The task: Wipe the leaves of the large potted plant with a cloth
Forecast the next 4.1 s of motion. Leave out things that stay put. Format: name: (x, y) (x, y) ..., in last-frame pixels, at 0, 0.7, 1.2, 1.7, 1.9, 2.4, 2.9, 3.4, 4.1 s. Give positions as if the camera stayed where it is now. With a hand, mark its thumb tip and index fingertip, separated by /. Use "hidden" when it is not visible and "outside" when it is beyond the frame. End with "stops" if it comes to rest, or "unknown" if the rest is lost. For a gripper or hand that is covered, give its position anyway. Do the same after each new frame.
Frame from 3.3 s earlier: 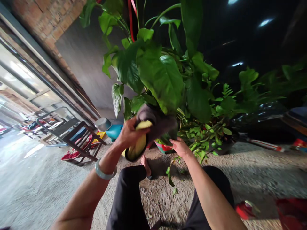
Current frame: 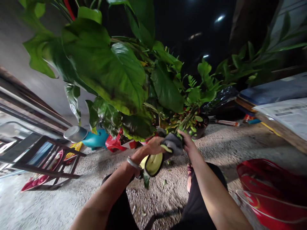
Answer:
grey and yellow cloth: (162, 152) (162, 129) (164, 131) (156, 144) (157, 169) (158, 163) (162, 130) (117, 156) (77, 167)
left hand: (166, 142)/(164, 139) (162, 128)/(160, 124) (164, 131)/(163, 127) (158, 145)/(156, 143) (160, 163)/(160, 161) (151, 155)/(149, 154) (162, 123)/(166, 121) (118, 148)/(121, 143) (70, 163)/(82, 155)
right hand: (177, 128)/(177, 130) (177, 128)/(177, 130) (177, 128)/(176, 129) (178, 128)/(179, 128) (178, 128)/(179, 130) (174, 132)/(176, 133) (174, 132)/(176, 132) (177, 140)/(180, 139) (149, 134)/(155, 131)

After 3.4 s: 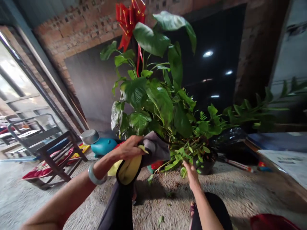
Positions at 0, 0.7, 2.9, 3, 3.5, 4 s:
grey and yellow cloth: (143, 155) (120, 154) (113, 115) (118, 43) (150, 87) (144, 156)
left hand: (145, 150)/(147, 147) (120, 149)/(123, 147) (109, 109)/(113, 105) (112, 49)/(120, 47) (146, 86)/(152, 79) (140, 150)/(149, 146)
right hand: (185, 163)/(188, 164) (164, 149)/(168, 149) (174, 124)/(167, 131) (164, 118)/(167, 123) (154, 136)/(160, 137) (175, 147)/(177, 148)

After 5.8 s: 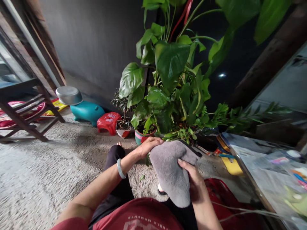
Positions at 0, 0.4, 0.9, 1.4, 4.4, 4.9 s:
grey and yellow cloth: (173, 169) (174, 159) (167, 144) (171, 151) (185, 166) outside
right hand: (178, 159)/(173, 156) (183, 152)/(179, 151) (170, 135)/(173, 130) (173, 145)/(175, 140) (190, 160)/(195, 160) (255, 117)/(287, 104)

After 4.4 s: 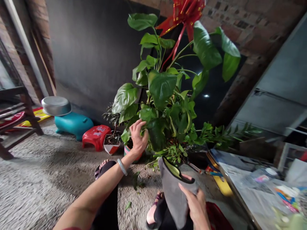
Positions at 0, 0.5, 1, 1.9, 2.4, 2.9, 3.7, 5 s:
grey and yellow cloth: (177, 190) (275, 119) (233, 93) (181, 180) (178, 195) (164, 157) (141, 161) (142, 156)
left hand: (148, 130)/(147, 125) (190, 115)/(186, 115) (174, 118)/(171, 119) (167, 135)/(166, 131) (146, 138)/(144, 136) (134, 130)/(131, 129) (131, 135)/(130, 136) (137, 133)/(134, 134)
right hand: (181, 182)/(186, 182) (231, 140)/(251, 130) (214, 121)/(217, 111) (189, 173)/(189, 167) (183, 185)/(184, 180) (164, 158)/(166, 153) (144, 157)/(142, 151) (146, 150)/(142, 145)

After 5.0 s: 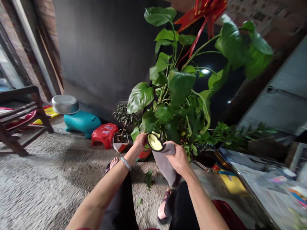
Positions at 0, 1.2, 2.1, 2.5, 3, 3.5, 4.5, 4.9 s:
grey and yellow cloth: (163, 157) (196, 97) (175, 121) (172, 164) (251, 197) (213, 126) (205, 163) (191, 165)
left hand: (151, 132)/(148, 133) (139, 111)/(137, 108) (143, 122)/(141, 120) (147, 136)/(148, 135) (220, 124)/(209, 116) (194, 115)/(196, 113) (162, 125)/(160, 123) (172, 96)/(168, 91)
right hand: (167, 150)/(162, 145) (198, 107)/(202, 98) (188, 120)/(179, 109) (180, 158)/(173, 152) (268, 199)/(267, 191) (227, 136)/(221, 128) (205, 156)/(204, 153) (195, 163)/(194, 162)

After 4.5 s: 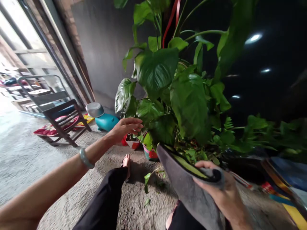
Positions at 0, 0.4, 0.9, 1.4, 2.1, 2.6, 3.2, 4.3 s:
grey and yellow cloth: (191, 184) (168, 182) (162, 162) (146, 108) (148, 189) (157, 209) (171, 182) (171, 225)
left hand: (141, 126)/(141, 122) (145, 88)/(144, 82) (154, 75)/(154, 74) (149, 85)/(148, 85) (144, 164)/(154, 162) (149, 159)/(154, 166) (144, 146)/(151, 141) (146, 153)/(152, 149)
right hand: (192, 173)/(194, 167) (175, 181)/(176, 179) unknown

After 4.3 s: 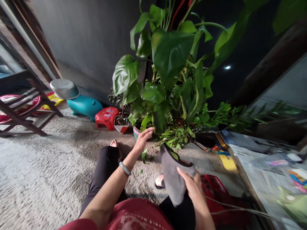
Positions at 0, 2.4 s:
left hand: (152, 132)/(154, 129) (164, 151)/(164, 149)

